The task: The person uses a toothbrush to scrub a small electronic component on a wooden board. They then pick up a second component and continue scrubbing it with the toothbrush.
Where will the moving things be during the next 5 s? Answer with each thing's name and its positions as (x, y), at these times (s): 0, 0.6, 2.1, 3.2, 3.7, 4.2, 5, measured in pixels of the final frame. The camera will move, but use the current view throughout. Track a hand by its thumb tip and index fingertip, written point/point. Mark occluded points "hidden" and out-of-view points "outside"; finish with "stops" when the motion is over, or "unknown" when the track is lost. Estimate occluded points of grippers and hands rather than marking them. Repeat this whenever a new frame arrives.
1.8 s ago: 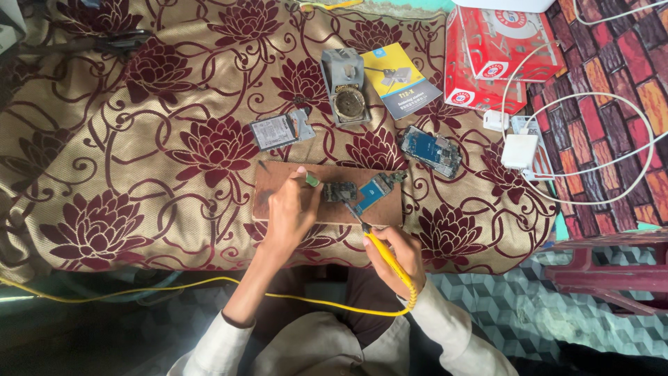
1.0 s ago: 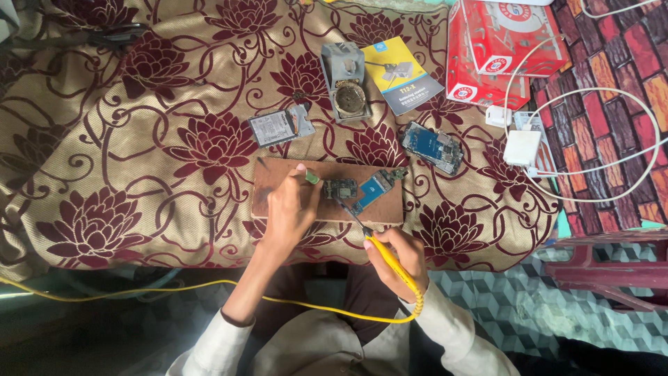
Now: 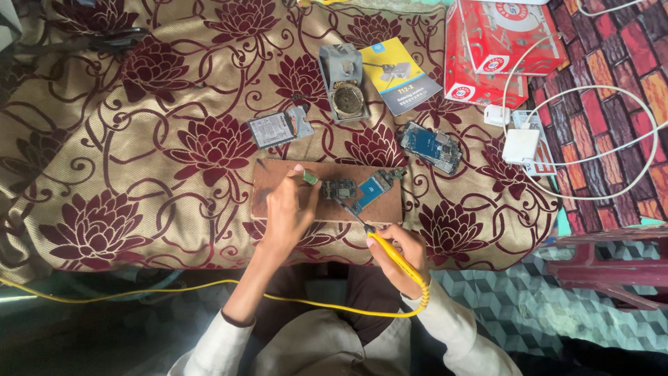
yellow soldering iron: (386, 248) (394, 242) (410, 232) (408, 235) stops
green-handled screwdriver: (310, 179) (311, 178) (317, 176) (315, 180) (320, 182) (322, 184) (313, 177)
right hand: (371, 241)/(379, 239) (377, 236)/(386, 235) (391, 227)/(395, 224) (392, 231)/(396, 228) stops

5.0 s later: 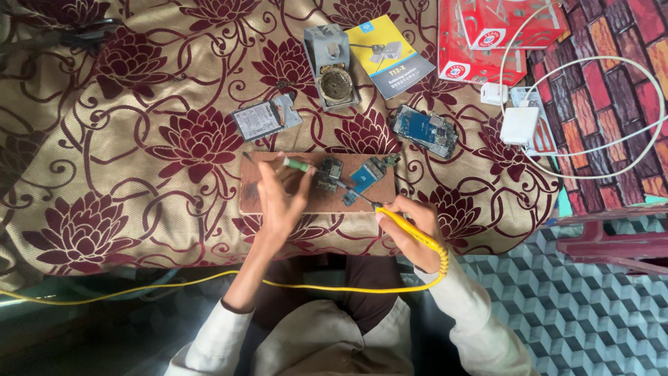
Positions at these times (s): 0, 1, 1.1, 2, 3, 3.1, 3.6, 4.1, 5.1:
yellow soldering iron: (398, 220) (417, 204) (417, 203) (434, 168) (420, 202) (420, 203) (423, 198) (424, 191) (412, 157)
green-handled screwdriver: (303, 167) (302, 175) (302, 175) (299, 176) (296, 177) stops
blue L-shaped phone motherboard: (364, 178) (364, 178) (364, 178) (364, 178) (364, 178) (364, 178) (364, 178) (364, 178) (388, 195)
left hand: (310, 169)/(283, 166) (310, 175)/(297, 175) stops
right hand: (380, 219)/(388, 217) (402, 200)/(406, 204) (401, 201)/(405, 205) (419, 168)/(422, 170) (406, 207)/(408, 198) (404, 209)/(406, 198) (408, 207)/(409, 193) (411, 199)/(412, 188) (398, 165)/(397, 166)

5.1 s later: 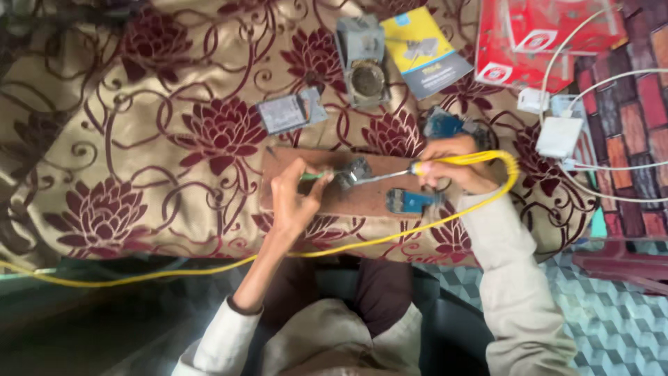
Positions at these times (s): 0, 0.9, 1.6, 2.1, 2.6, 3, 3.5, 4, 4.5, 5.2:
yellow soldering iron: (438, 163) (448, 194) (442, 198) (443, 199) (440, 204) (425, 207) (435, 207) (428, 217) (420, 228) (429, 248)
green-handled screwdriver: (314, 178) (316, 176) (311, 173) (303, 169) (309, 170) (320, 174) (321, 176) (322, 176) (321, 177) (322, 183)
small gray rectangular circuit board: (353, 173) (351, 174) (346, 174) (346, 174) (347, 176) (363, 183) (370, 173) (362, 175) (358, 186) (358, 187)
left hand: (329, 175)/(314, 174) (327, 176)/(314, 176) (323, 173)/(312, 171) (313, 169)/(302, 167) (320, 168)/(311, 167) (333, 174)/(321, 171) (333, 176)/(321, 174) (335, 176)/(324, 175) (334, 176)/(322, 175) (333, 185)/(320, 182)
right hand: (424, 170)/(421, 170) (439, 195)/(437, 192) (431, 198)/(429, 197) (429, 200)/(427, 201) (426, 201)/(424, 203) (409, 201)/(407, 200) (420, 201)/(420, 195) (414, 212)/(415, 206) (403, 221)/(408, 213) (415, 239)/(421, 234)

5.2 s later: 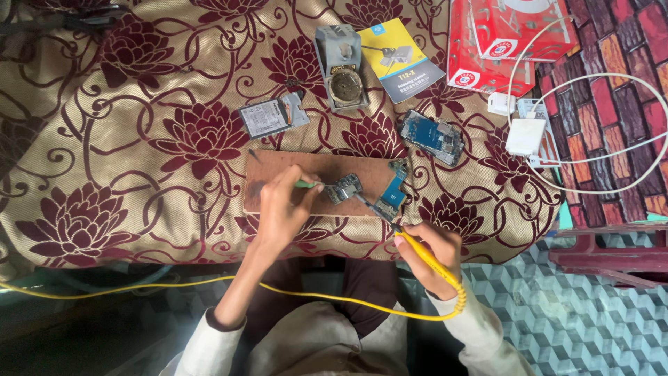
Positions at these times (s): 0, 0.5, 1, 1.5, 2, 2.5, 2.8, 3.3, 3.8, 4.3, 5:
yellow soldering iron: (414, 245) (387, 265) (388, 265) (419, 242) (420, 230) (423, 216) (421, 217) (422, 214) (423, 213) (421, 216) (403, 241)
green-handled screwdriver: (308, 185) (309, 185) (312, 193) (315, 198) (317, 195) (316, 195) (317, 199) (314, 200) (315, 196) (306, 191) (309, 183)
left hand: (319, 187)/(306, 184) (319, 187)/(308, 180) (296, 205)/(308, 178) (293, 217)/(312, 190) (294, 214)/(318, 189) (290, 212)/(317, 190) (296, 214)/(319, 194) (291, 215)/(319, 192) (290, 211)/(317, 193) (316, 194)/(306, 176) (320, 180)/(302, 162)
right hand: (400, 237)/(406, 232) (376, 253)/(384, 249) (376, 254)/(383, 250) (403, 231)/(410, 227) (402, 223)/(408, 223) (406, 215)/(411, 217) (403, 216)/(409, 216) (405, 214)/(410, 216) (406, 215)/(410, 215) (403, 216)/(408, 215) (386, 239)/(391, 231)

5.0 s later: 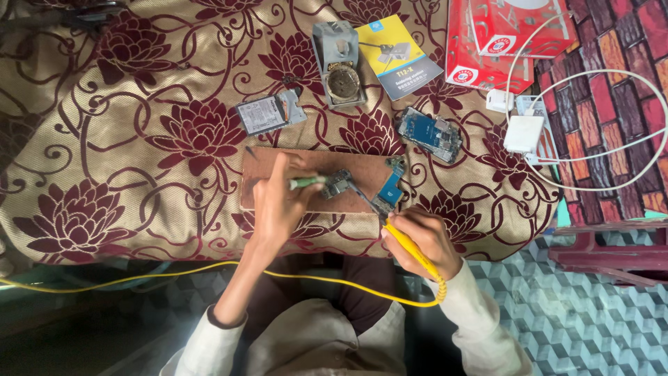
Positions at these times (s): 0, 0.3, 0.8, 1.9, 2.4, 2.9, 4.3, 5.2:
left hand: (319, 179)/(301, 161) (306, 183)/(289, 156) (313, 193)/(311, 183) (307, 175)/(307, 158) (313, 180)/(315, 167) (316, 180)/(304, 166) (322, 185)/(313, 173) (317, 187)/(315, 181)

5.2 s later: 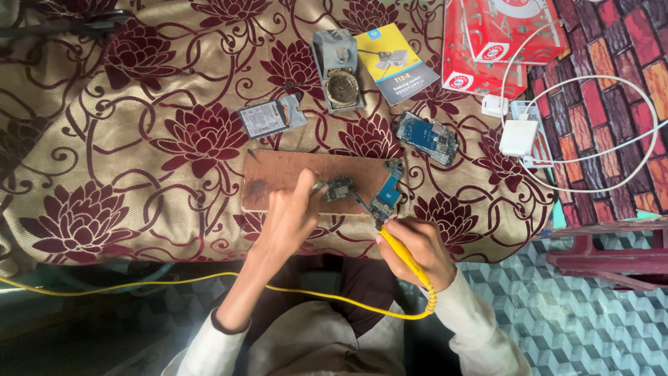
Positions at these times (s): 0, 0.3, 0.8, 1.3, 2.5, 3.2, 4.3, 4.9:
green-handled screwdriver: (317, 187) (318, 193) hidden hidden (314, 183) (318, 194) (315, 186) (314, 171)
left hand: (318, 189)/(316, 183) (315, 197)/(317, 189) (327, 253)/(318, 238) (328, 281)/(334, 276) (324, 191)/(318, 180) (325, 200)/(325, 191) (323, 189)/(314, 164) (312, 176)/(308, 159)

